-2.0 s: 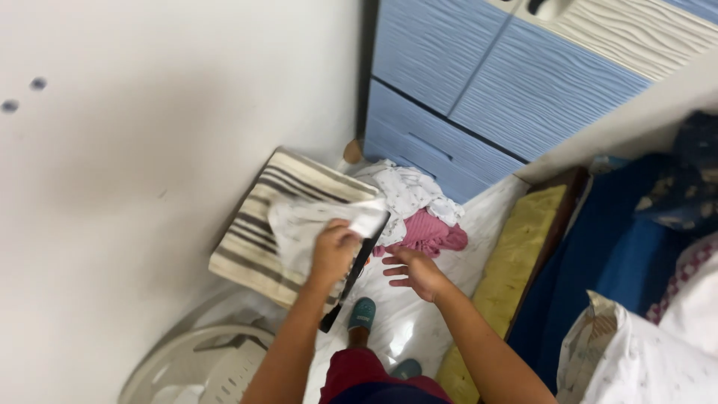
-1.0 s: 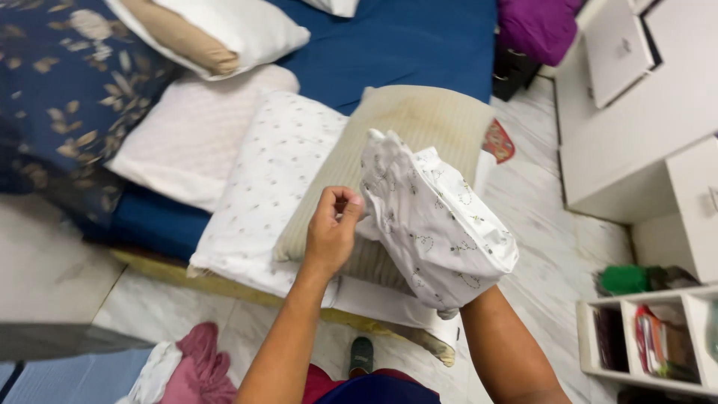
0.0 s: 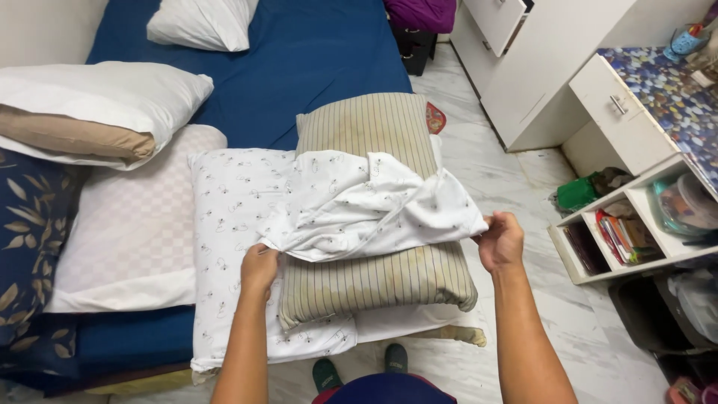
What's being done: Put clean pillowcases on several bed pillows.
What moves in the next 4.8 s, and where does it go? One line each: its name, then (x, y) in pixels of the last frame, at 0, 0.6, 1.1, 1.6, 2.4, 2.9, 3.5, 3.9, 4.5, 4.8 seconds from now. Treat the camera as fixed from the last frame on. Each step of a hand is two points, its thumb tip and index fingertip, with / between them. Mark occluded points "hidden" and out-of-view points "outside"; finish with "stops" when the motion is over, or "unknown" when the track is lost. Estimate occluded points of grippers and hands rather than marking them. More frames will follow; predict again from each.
white patterned pillowcase: (365, 208) (334, 220) (375, 227) (381, 235) (379, 231) (370, 169) (397, 180) (406, 149) (383, 149) (382, 162)
left hand: (276, 249)/(272, 248) (233, 173)/(235, 166) (350, 161)/(348, 147) (385, 192)/(379, 150) (327, 195)/(308, 157) (231, 114)/(202, 94) (357, 247)/(364, 237) (366, 191)/(374, 183) (272, 169)/(279, 167) (319, 214)/(310, 208)
right hand: (498, 213)/(490, 220) (452, 274)/(464, 268) (372, 254)/(373, 215) (393, 190)/(387, 181) (424, 224)/(419, 219) (495, 156)/(464, 153) (424, 265)/(425, 251) (474, 160)/(474, 157) (472, 173)/(449, 138) (415, 177)/(440, 122)

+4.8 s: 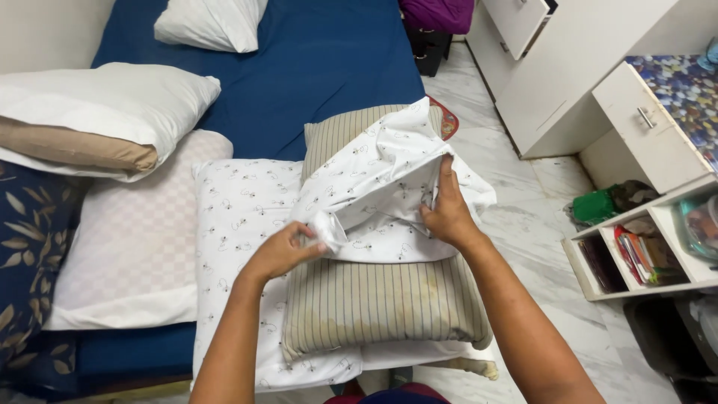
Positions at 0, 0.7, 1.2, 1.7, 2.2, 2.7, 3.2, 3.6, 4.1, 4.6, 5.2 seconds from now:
white patterned pillowcase: (387, 189) (387, 183) (393, 187) (400, 173) (393, 166) (382, 139) (386, 92) (386, 96) (369, 101) (370, 65) (376, 66)
left hand: (316, 244)/(307, 234) (330, 226)/(316, 211) (346, 199)/(340, 198) (329, 181)/(328, 167) (327, 219)/(320, 173) (313, 105)/(314, 98) (319, 106)/(320, 102) (329, 76)/(327, 84) (347, 95)/(329, 83) (329, 47)/(323, 34) (314, 90)/(316, 81)
right hand: (423, 205)/(454, 149) (436, 231)/(469, 185) (452, 195)/(480, 139) (468, 189)/(474, 137) (455, 201)/(461, 176) (458, 109)/(456, 111) (470, 82)/(476, 71) (466, 35)/(459, 34) (421, 94)/(432, 93) (427, 44)/(427, 33) (447, 86)/(439, 92)

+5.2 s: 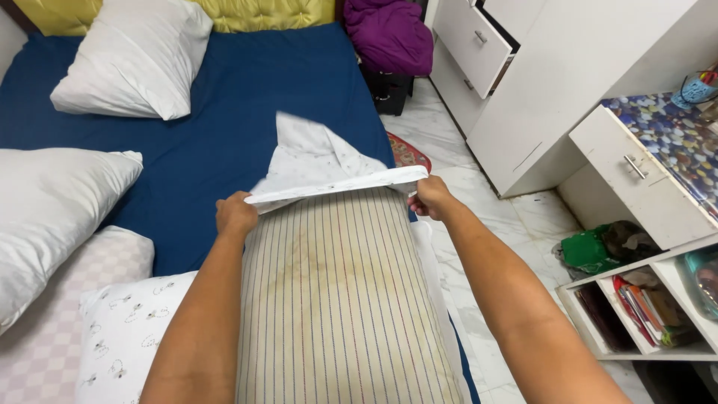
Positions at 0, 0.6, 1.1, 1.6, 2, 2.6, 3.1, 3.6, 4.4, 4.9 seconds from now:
white patterned pillowcase: (325, 168) (325, 177) (319, 163) (322, 161) (319, 154) (317, 158) (319, 162) (321, 154) (312, 169) (316, 172)
beige striped pillow: (342, 320) (342, 320) (342, 320) (342, 320) (342, 320) (342, 279) (344, 277) (344, 274) (338, 315) (336, 319)
left hand: (246, 209)/(249, 194) (254, 218)/(270, 214) (262, 204)/(281, 195) (271, 208)/(273, 190) (267, 214)/(267, 200) (255, 211)/(259, 200) (246, 210)/(252, 207) (247, 228)/(254, 218) (249, 265)/(258, 254) (257, 234)/(250, 234)
right hand: (419, 182)/(409, 188) (424, 187)/(415, 188) (422, 189)/(416, 178) (409, 204)/(421, 186) (398, 198)/(400, 184) (366, 230)/(397, 214) (393, 230)/(402, 228) (395, 226)/(403, 223) (304, 259)/(298, 228) (306, 261)/(298, 228)

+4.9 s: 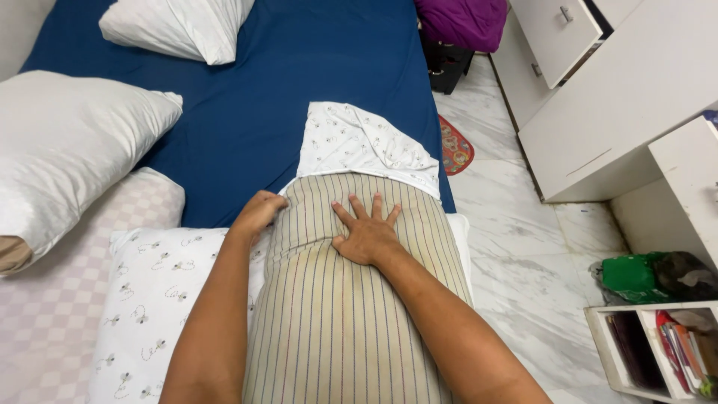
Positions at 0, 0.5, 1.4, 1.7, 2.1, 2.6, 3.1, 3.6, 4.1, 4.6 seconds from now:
white patterned pillowcase: (361, 146) (348, 150) (355, 158) (355, 161) (358, 170) (365, 172) (354, 173) (357, 164) (356, 166) (355, 170)
beige striped pillow: (357, 309) (355, 314) (364, 317) (369, 322) (373, 327) (377, 315) (368, 315) (374, 285) (370, 282) (370, 307)
left hand: (288, 201)/(281, 199) (284, 226)/(278, 230) (314, 219)/(317, 223) (324, 225)/(319, 213) (317, 225)/(320, 214) (286, 216)/(287, 206) (281, 248)/(282, 242) (283, 205)/(275, 203) (284, 226)/(282, 217) (270, 245)/(282, 246)
right hand: (337, 242)/(334, 204) (337, 240)/(336, 201) (331, 237)/(341, 206) (389, 196)/(403, 187) (415, 211)/(425, 215) (420, 229)/(436, 230) (419, 223)/(430, 231) (423, 216)/(438, 221) (418, 210)/(434, 221) (414, 213)/(435, 235)

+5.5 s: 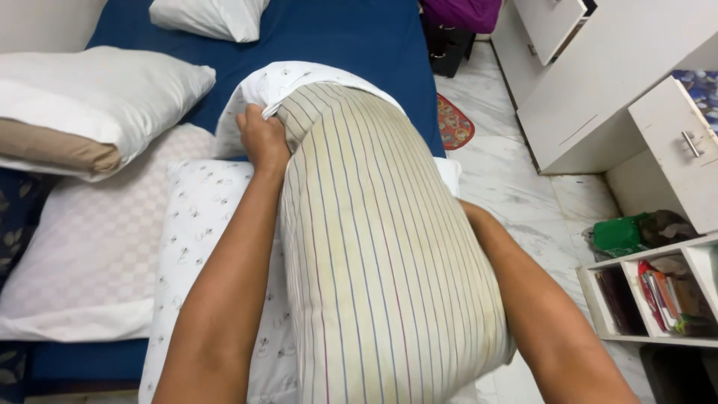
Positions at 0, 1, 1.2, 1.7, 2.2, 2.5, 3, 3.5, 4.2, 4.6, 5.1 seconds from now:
white patterned pillowcase: (286, 84) (342, 136) (347, 138) (324, 128) (319, 143) (320, 140) (322, 136) (328, 135) (332, 129) (313, 119) (258, 138)
beige striped pillow: (387, 247) (419, 300) (414, 288) (386, 268) (373, 276) (388, 277) (385, 288) (386, 284) (385, 251) (343, 259) (283, 283)
left hand: (268, 118)/(263, 112) (339, 164)/(335, 143) (341, 165)/(340, 154) (315, 184)/(311, 175) (334, 197)/(334, 178) (307, 202)/(302, 182) (290, 215)/(287, 201) (294, 226)/(285, 209) (295, 240)/(297, 234) (284, 162)/(277, 143) (189, 210)/(188, 214)
right hand: (420, 218)/(423, 226) (422, 259)/(441, 201) (416, 247)/(431, 207) (337, 193)/(343, 145) (357, 181)/(357, 172) (413, 191)/(408, 186) (315, 213)/(308, 188) (339, 178)/(335, 156) (350, 167)/(351, 137) (286, 169)/(277, 144) (343, 235)/(339, 246)

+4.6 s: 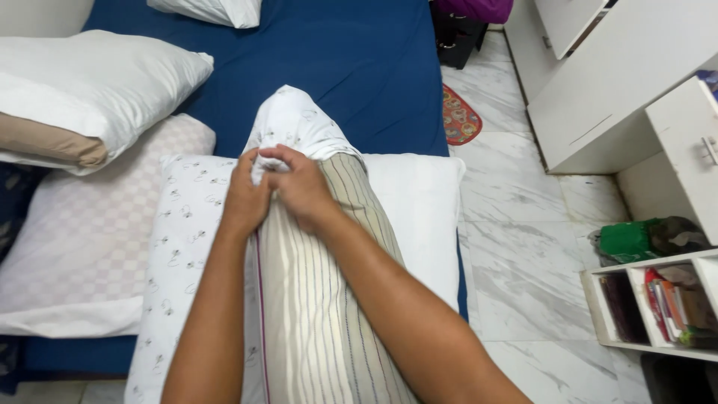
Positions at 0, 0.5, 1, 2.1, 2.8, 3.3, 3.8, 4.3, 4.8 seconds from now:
white patterned pillowcase: (297, 127) (246, 143) (318, 150) (325, 186) (340, 181) (346, 195) (369, 213) (350, 205) (340, 218)
beige striped pillow: (325, 275) (269, 293) (320, 292) (347, 305) (364, 308) (373, 328) (362, 315) (354, 330) (352, 337)
left hand: (268, 171)/(262, 150) (173, 216)/(174, 220) (227, 228)/(245, 230) (301, 263)/(294, 262) (341, 228)/(336, 213) (422, 217)/(424, 214) (422, 306)/(426, 300) (293, 254)/(303, 243) (311, 311)/(320, 298)
right hand: (265, 181)/(257, 154) (332, 245)/(330, 254) (375, 257)/(405, 234) (323, 237)/(331, 228) (488, 256)/(487, 258) (419, 273)/(440, 245) (415, 271)/(427, 259) (327, 324)/(332, 297) (321, 331)/(321, 317)

